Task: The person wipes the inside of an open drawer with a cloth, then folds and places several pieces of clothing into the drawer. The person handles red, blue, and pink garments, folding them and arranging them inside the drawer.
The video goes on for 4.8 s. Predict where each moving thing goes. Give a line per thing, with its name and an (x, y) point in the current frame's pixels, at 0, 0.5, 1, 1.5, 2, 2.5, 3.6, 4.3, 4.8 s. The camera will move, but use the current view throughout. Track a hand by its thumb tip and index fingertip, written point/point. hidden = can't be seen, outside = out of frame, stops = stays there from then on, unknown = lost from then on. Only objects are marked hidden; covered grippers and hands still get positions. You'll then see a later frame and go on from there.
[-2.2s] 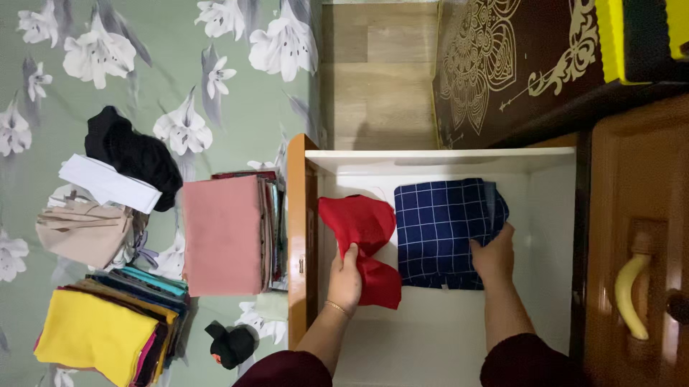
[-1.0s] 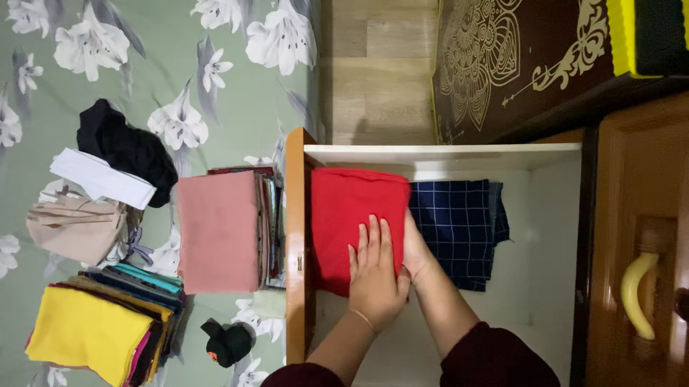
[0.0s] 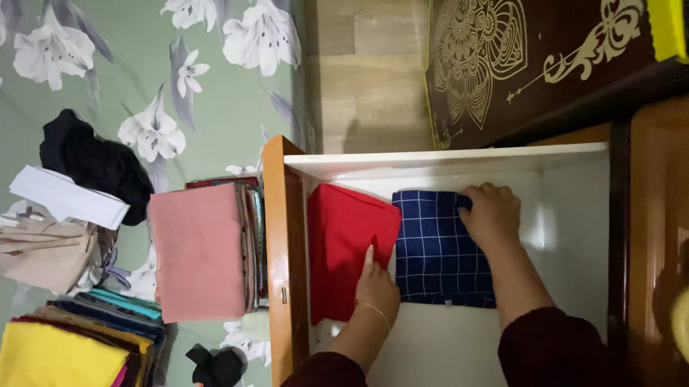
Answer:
red cloth: (350, 249) (351, 249) (351, 249) (351, 249) (351, 249) (351, 249) (359, 247) (393, 252) (424, 247)
navy checked cloth: (447, 248) (450, 247) (451, 246) (455, 245) (456, 245) (476, 242) (497, 251) stops
left hand: (385, 306)/(382, 291) (411, 288)/(421, 265) (409, 275)/(410, 258) (418, 282)/(417, 257) (424, 289)/(420, 251) (448, 303)/(448, 261) (366, 242)/(356, 218) (368, 233)/(345, 204) (397, 245)/(405, 238)
right hand: (460, 215)/(466, 190) (462, 229)/(484, 218) (469, 248)/(499, 214) (486, 231)/(518, 200) (422, 243)/(450, 212) (452, 240)/(475, 210) (382, 224)/(398, 219) (448, 258)/(418, 234) (481, 231)/(452, 212)

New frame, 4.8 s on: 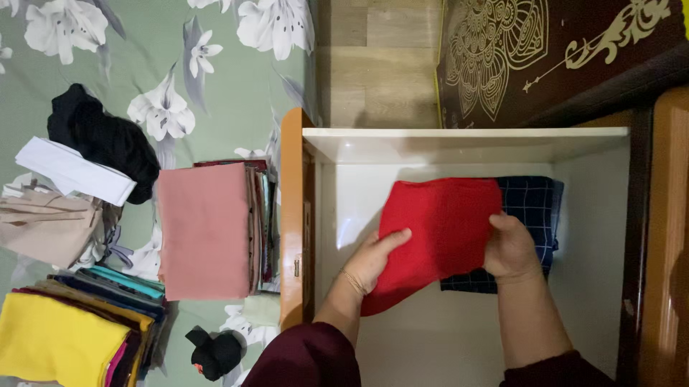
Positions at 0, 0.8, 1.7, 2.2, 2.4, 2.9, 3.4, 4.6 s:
red cloth: (433, 234) (465, 234) (466, 238) (419, 231) (425, 237) (405, 213) (373, 239) (418, 265)
left hand: (408, 230)/(414, 225) (419, 211)/(403, 187) (342, 198)/(406, 183) (394, 228)/(433, 215) (388, 229)/(427, 214) (377, 243)/(399, 214) (347, 256)/(385, 222) (370, 284)/(424, 259)
right hand: (492, 217)/(462, 199) (514, 226)/(509, 208) (516, 225)/(509, 203) (412, 245)/(444, 185) (452, 222)/(447, 190) (412, 328)/(398, 227) (440, 288)/(450, 217) (533, 149)/(490, 160)

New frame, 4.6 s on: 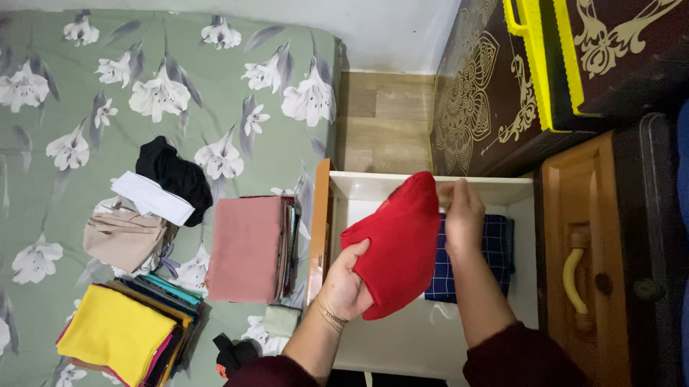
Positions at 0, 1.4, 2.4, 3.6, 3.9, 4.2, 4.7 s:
red cloth: (396, 245) (382, 238) (382, 247) (365, 239) (379, 235) (380, 235) (388, 237)
left hand: (365, 243)/(397, 235) (350, 230)/(385, 218) (312, 234)/(366, 215) (357, 244)/(386, 227) (364, 246)/(398, 234) (354, 240)/(389, 226) (321, 237)/(349, 216)
right hand: (462, 177)/(443, 185) (442, 192)/(448, 177) (427, 208)/(404, 202) (393, 223)/(387, 203) (413, 239)/(386, 233) (409, 256)/(390, 250) (458, 220)/(458, 220)

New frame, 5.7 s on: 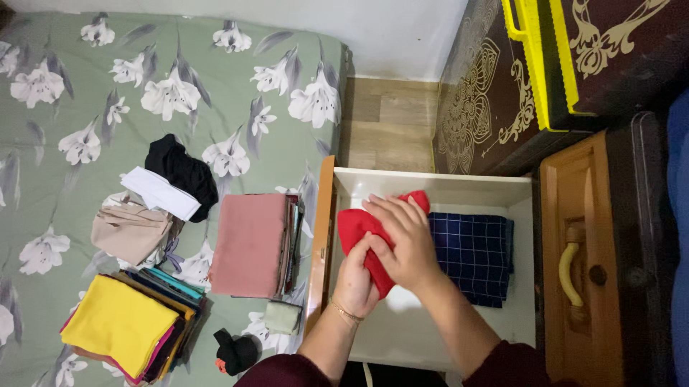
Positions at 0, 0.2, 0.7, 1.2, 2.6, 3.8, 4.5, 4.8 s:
red cloth: (371, 234) (383, 253) (387, 248) (394, 224) (422, 267) (461, 248) (468, 244) (473, 243)
left hand: (368, 235)/(385, 221) (371, 241)/(388, 231) (367, 237)/(388, 228) (354, 223)/(377, 204) (403, 270)/(392, 245) (441, 260)/(428, 252) (439, 249)/(427, 237) (443, 255)/(436, 246)
right hand: (368, 234)/(366, 202) (392, 215)/(393, 224) (436, 195)/(430, 199) (342, 280)/(332, 233) (444, 268)/(447, 240) (497, 273)/(510, 263) (504, 248)/(514, 242) (468, 229)/(481, 211)

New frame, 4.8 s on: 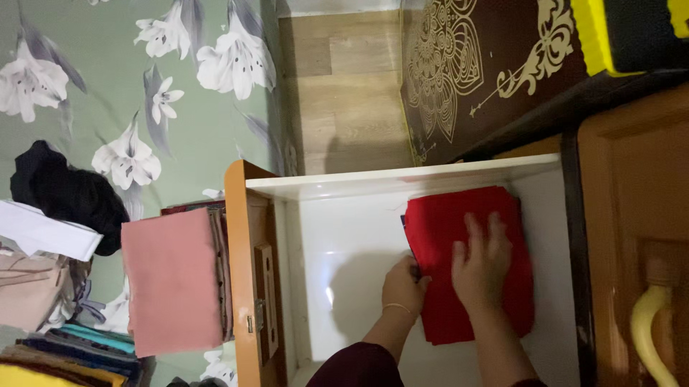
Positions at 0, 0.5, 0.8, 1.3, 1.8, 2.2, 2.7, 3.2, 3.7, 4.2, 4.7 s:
red cloth: (467, 263) (467, 269) (456, 277) stops
pink cloth: (172, 282) (172, 282) (172, 282) (172, 282) (172, 282) (172, 282) (180, 279) (178, 277) (180, 263) (176, 289) (231, 285)
left hand: (428, 279)/(418, 266) (412, 272)/(402, 246) (368, 277)/(369, 250) (188, 283)/(194, 272) (244, 297)/(235, 274) (237, 297)/(223, 271) (225, 295)/(214, 275) (210, 295)/(206, 287) (182, 284)/(187, 276) (154, 262)/(181, 238) (207, 258)/(221, 229)
right hand: (458, 243)/(474, 215) (430, 248)/(451, 220) (404, 251)/(413, 218) (238, 260)/(240, 242) (197, 254)/(218, 233) (222, 257)/(242, 245) (220, 276)/(227, 271) (217, 272)/(229, 262) (199, 266)/(199, 265) (224, 263)/(213, 253) (305, 283)/(329, 236)

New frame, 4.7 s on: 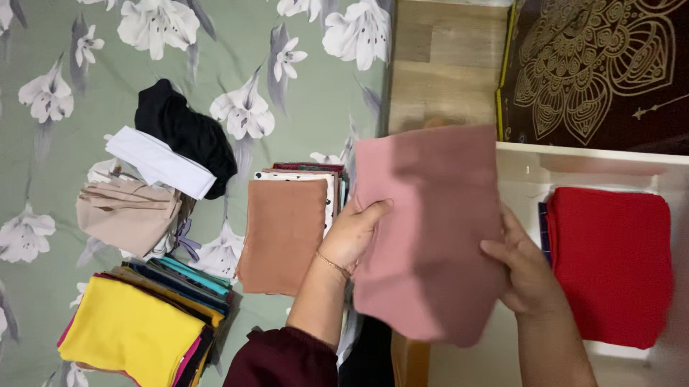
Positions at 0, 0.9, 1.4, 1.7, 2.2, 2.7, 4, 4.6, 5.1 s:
pink cloth: (428, 231) (408, 244) (404, 242) (408, 239) (405, 243) (404, 244) (394, 246) (393, 241) (386, 229)
left hand: (388, 204)/(391, 179) (376, 219)/(378, 206) (377, 218)/(377, 204) (394, 229)/(390, 209) (381, 221)/(384, 209) (382, 222)/(378, 210) (346, 273)/(370, 255) (358, 265)/(360, 213) (341, 193)/(364, 184)
right hand: (482, 243)/(487, 204) (395, 245)/(375, 205) (400, 160)/(410, 109) (377, 297)/(351, 239) (409, 190)/(405, 148) (416, 219)/(432, 186) (371, 301)/(396, 241) (378, 277)/(404, 218) (377, 311)/(384, 257)

